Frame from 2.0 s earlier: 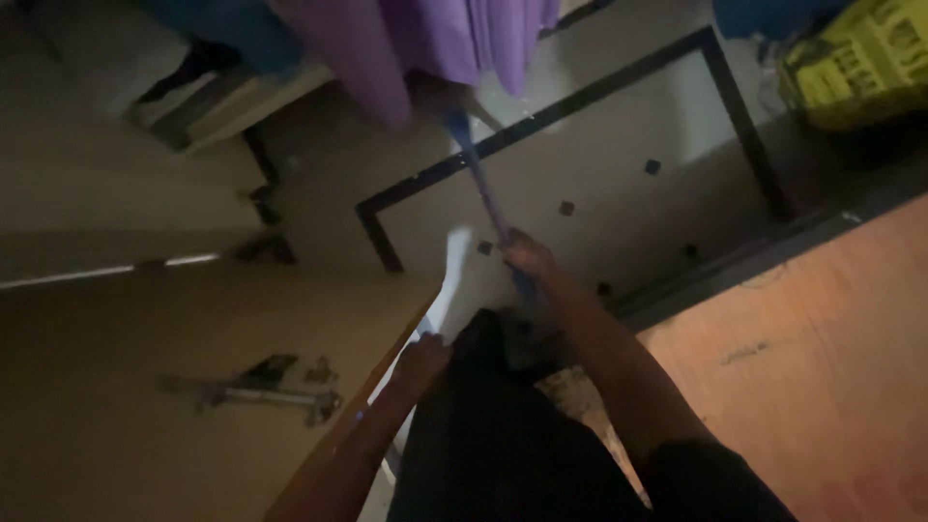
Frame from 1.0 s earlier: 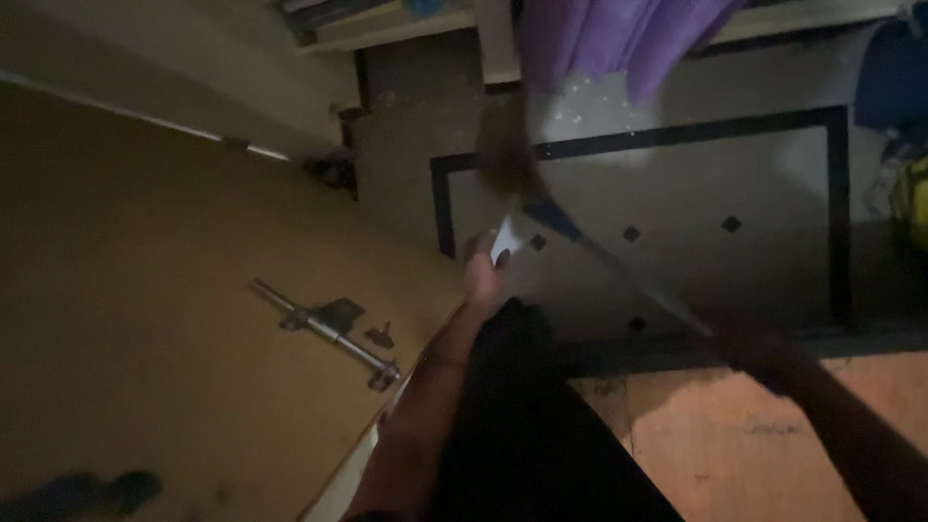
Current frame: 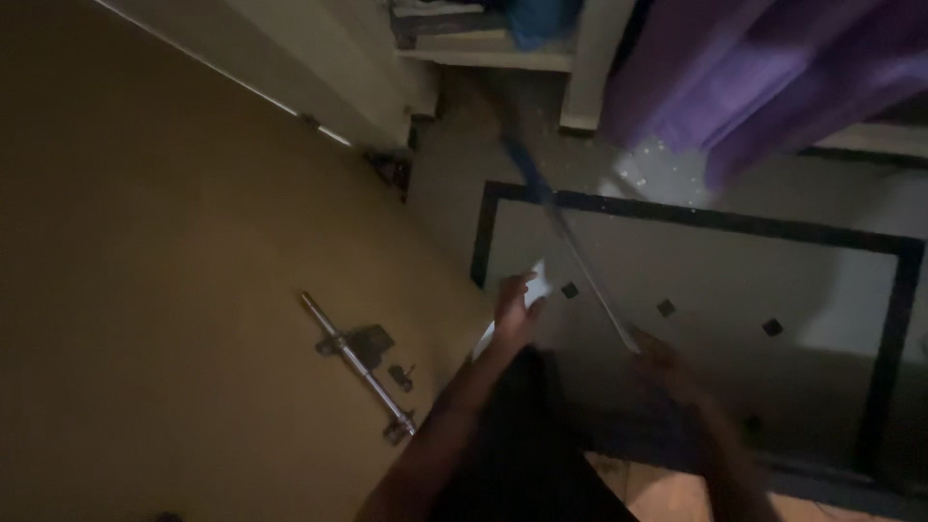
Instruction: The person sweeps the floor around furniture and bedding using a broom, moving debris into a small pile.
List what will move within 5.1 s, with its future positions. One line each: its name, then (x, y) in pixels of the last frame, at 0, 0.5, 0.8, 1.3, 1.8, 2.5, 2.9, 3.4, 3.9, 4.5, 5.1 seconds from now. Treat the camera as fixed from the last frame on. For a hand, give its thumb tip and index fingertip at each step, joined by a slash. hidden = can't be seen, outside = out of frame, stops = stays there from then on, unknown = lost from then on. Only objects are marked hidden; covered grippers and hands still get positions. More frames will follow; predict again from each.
grass broom with blue and steel handle: (558, 225) (527, 197) (571, 202) (538, 187) (573, 256) (519, 265) (499, 246) (549, 285) (583, 316) (594, 303) (683, 357)
brown wooden door: (203, 290) (203, 290) (203, 290) (203, 290) (203, 290) (203, 290) (203, 290) (203, 290) (173, 313) (210, 297) (441, 149)
left hand: (540, 296)/(532, 274) (537, 295)/(528, 269) (534, 295)/(524, 267) (540, 312)/(532, 276) (555, 329)/(558, 298) (565, 346)/(576, 324) (578, 368)/(583, 364) (579, 394)/(581, 390) (500, 336)/(513, 323) (506, 325)/(518, 306) (559, 261)/(567, 247)
right hand: (632, 357)/(625, 327) (517, 254)/(513, 247) (633, 297)/(629, 270) (577, 249)/(577, 238) (688, 332)/(688, 307) (623, 326)/(631, 302) (589, 275)/(594, 251) (642, 347)/(646, 323) (676, 397)/(673, 370) (703, 383)/(699, 343) (789, 484)/(802, 469)

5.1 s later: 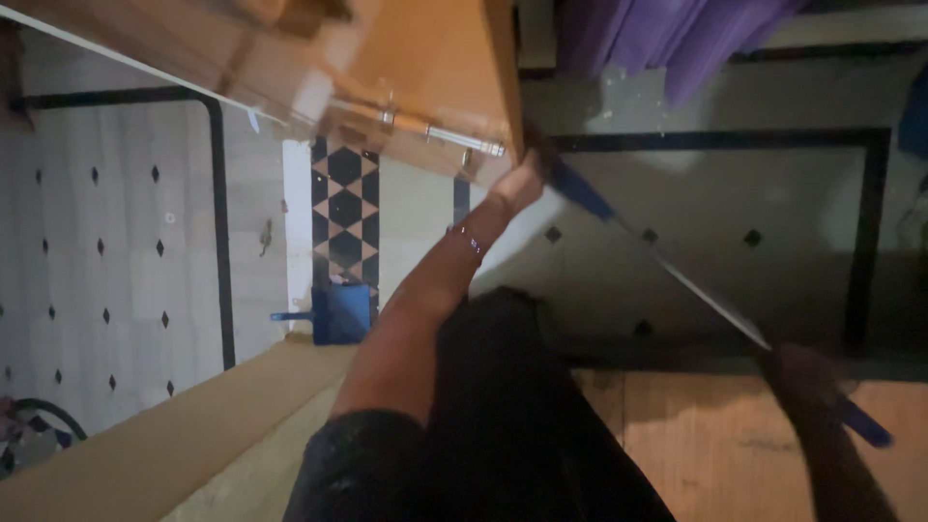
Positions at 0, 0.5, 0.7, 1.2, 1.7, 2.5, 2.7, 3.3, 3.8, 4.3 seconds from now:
grass broom with blue and steel handle: (660, 261) (639, 269) (574, 301) (333, 310) (475, 364) (422, 389) (388, 392) (483, 363) (383, 296) (324, 255)
brown wooden door: (377, 65) (407, 91) (399, 99) (390, 26) stops
left hand: (527, 187)/(534, 171) (486, 262)/(499, 242) (458, 306)/(459, 289) (375, 331)/(401, 329) (464, 389)/(471, 386) (409, 414)/(415, 415) (391, 410)/(401, 413) (494, 383)/(497, 385) (399, 318)/(403, 321) (354, 280)/(363, 283)
right hand: (768, 358)/(780, 342) (663, 372)/(667, 380) (601, 382)/(601, 393) (380, 400)/(382, 392) (413, 440)/(413, 442) (339, 489)/(341, 491) (344, 475)/(346, 479) (441, 471)/(445, 472) (393, 375)/(395, 380) (342, 346)/(346, 344)

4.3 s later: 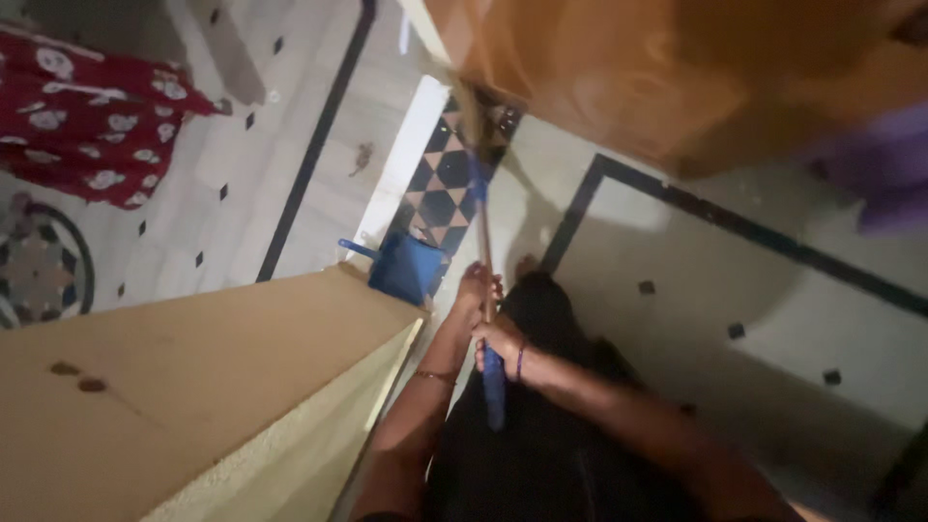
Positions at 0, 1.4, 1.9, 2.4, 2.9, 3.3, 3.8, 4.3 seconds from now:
grass broom with blue and steel handle: (481, 225) (521, 150) (546, 245) (624, 383) (551, 389) (551, 276) (539, 220) (545, 238)
blue plastic dustpan: (405, 268) (405, 268) (405, 268) (405, 268) (405, 268) (405, 268) (381, 252) hidden
left hand: (488, 259)/(495, 265) (561, 231)/(557, 224) (570, 270)/(567, 260) (585, 361)/(589, 345) (596, 355)/(599, 348) (619, 259)/(612, 259) (609, 281)/(589, 277) (602, 298)/(591, 293)
right hand: (472, 325)/(477, 325) (651, 212)/(645, 200) (742, 252)/(717, 248) (775, 312)/(761, 311) (613, 366)/(629, 361) (638, 268)/(643, 274) (624, 225)/(620, 233) (685, 238)/(672, 245)

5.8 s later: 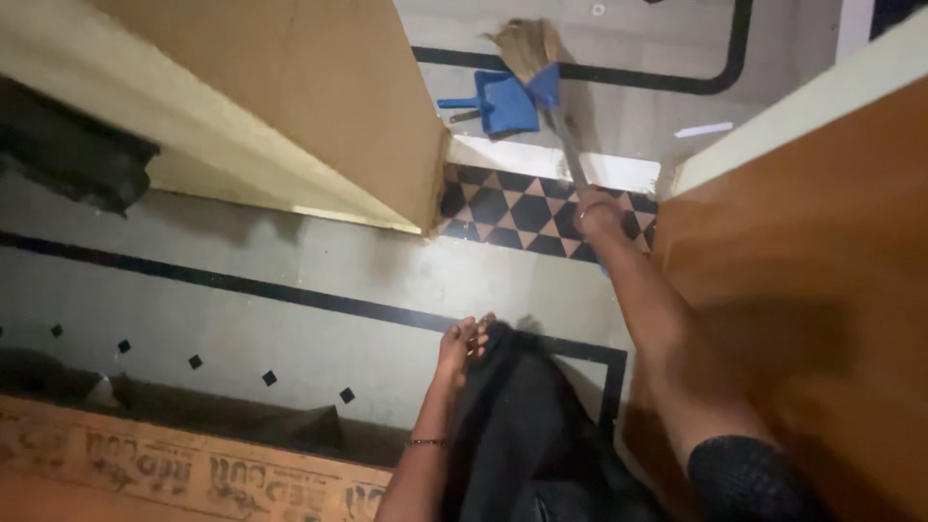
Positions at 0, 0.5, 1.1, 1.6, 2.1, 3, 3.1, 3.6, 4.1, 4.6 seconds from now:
grass broom with blue and steel handle: (566, 145) (609, 181) (631, 215) (589, 233) (602, 235) (595, 229) (599, 225) (535, 252) (586, 236) (538, 256)
left hand: (470, 321)/(474, 318) (476, 299)/(479, 293) (492, 298)/(494, 292) (490, 299)/(492, 292) (494, 299)/(496, 293) (478, 303)/(480, 297) (476, 306)/(477, 298) (481, 304)/(483, 297) stops
right hand: (582, 210)/(590, 198) (653, 269)/(649, 266) (642, 309)/(643, 299) (630, 356)/(626, 337) (603, 337)/(608, 316) (606, 358)/(615, 328) (600, 334)/(610, 306) (569, 367)/(576, 336) (590, 351)/(603, 323) (572, 383)/(580, 347)

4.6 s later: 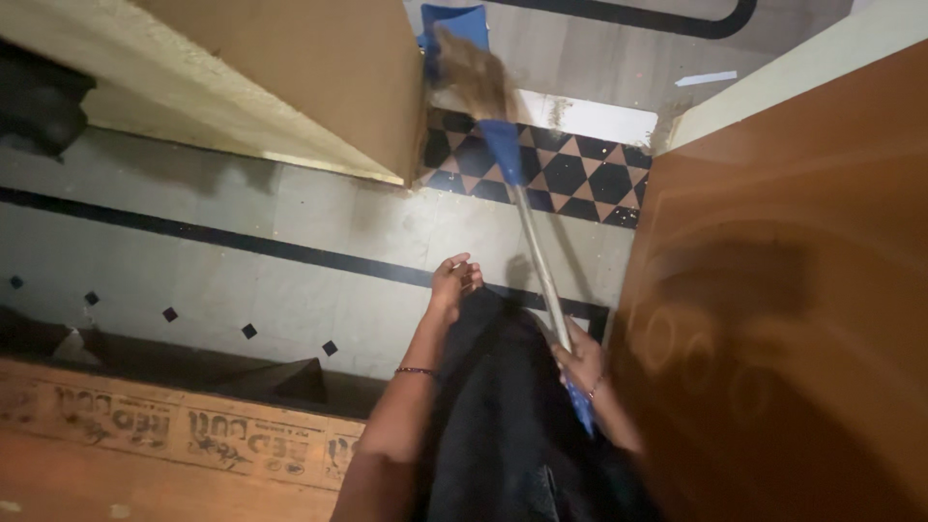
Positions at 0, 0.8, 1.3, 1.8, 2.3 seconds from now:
grass broom with blue and steel handle: (523, 215) (499, 210) (558, 208) (527, 203) (546, 145)
right hand: (554, 346)/(563, 310) (531, 317)/(539, 288) (589, 340)/(592, 310) (574, 328)/(572, 304) (556, 235)/(554, 237)

